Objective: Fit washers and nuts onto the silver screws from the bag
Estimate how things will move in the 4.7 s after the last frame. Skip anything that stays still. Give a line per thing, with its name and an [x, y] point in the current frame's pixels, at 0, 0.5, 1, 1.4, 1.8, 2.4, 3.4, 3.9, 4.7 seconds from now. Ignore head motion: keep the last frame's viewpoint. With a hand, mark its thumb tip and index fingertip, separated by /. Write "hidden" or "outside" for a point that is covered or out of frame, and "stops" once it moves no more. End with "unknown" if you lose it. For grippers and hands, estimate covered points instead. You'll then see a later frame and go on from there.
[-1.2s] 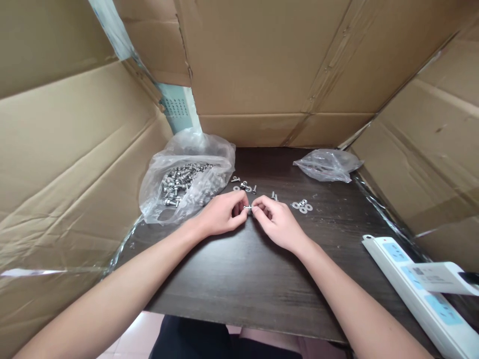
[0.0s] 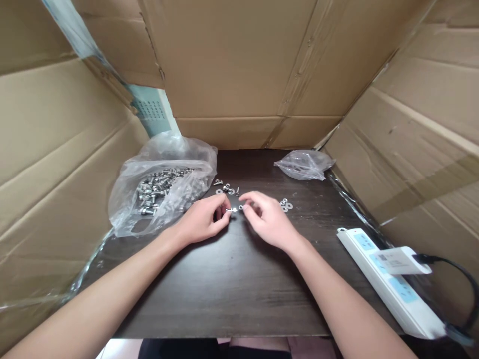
right hand: [248, 206]/[242, 205] [282, 208]/[276, 203] [281, 204]/[281, 204] [278, 202]/[274, 202] [279, 201]/[275, 201] [283, 202]/[272, 204] [276, 204]/[275, 208] stops

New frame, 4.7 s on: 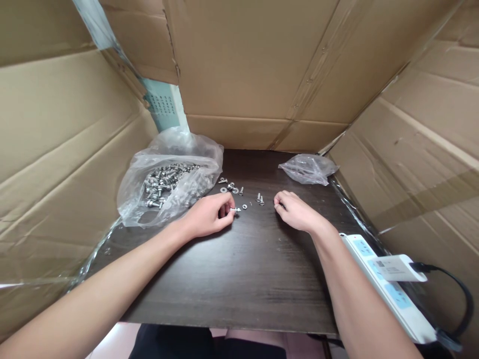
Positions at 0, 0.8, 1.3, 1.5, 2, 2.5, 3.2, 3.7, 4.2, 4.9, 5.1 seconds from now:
right hand: [279, 205]/[277, 209] [283, 199]/[279, 198] [280, 202]/[279, 200] [279, 201]/[276, 200] [278, 203]/[277, 204] [279, 203]/[276, 205] [261, 197]/[255, 197] [251, 205]/[248, 204] [279, 208]/[277, 208] stops

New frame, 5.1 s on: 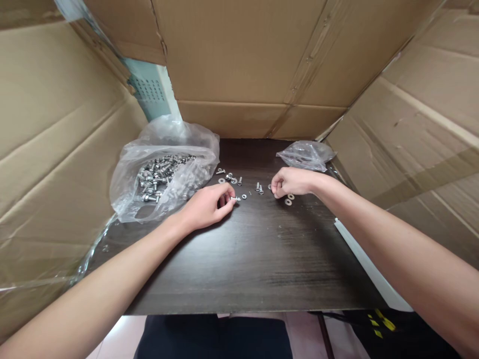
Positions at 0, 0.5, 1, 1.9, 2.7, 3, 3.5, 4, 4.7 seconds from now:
small silver nut: [275, 194] [275, 194] [273, 195] [239, 194] stops
right hand: [280, 196]/[279, 196] [280, 196]/[279, 196] [276, 196]/[274, 194] [240, 197]/[237, 197] [240, 199]/[240, 204] [238, 198]/[239, 204] [241, 200]/[239, 201] [241, 199]/[239, 202] [242, 196]/[240, 199]

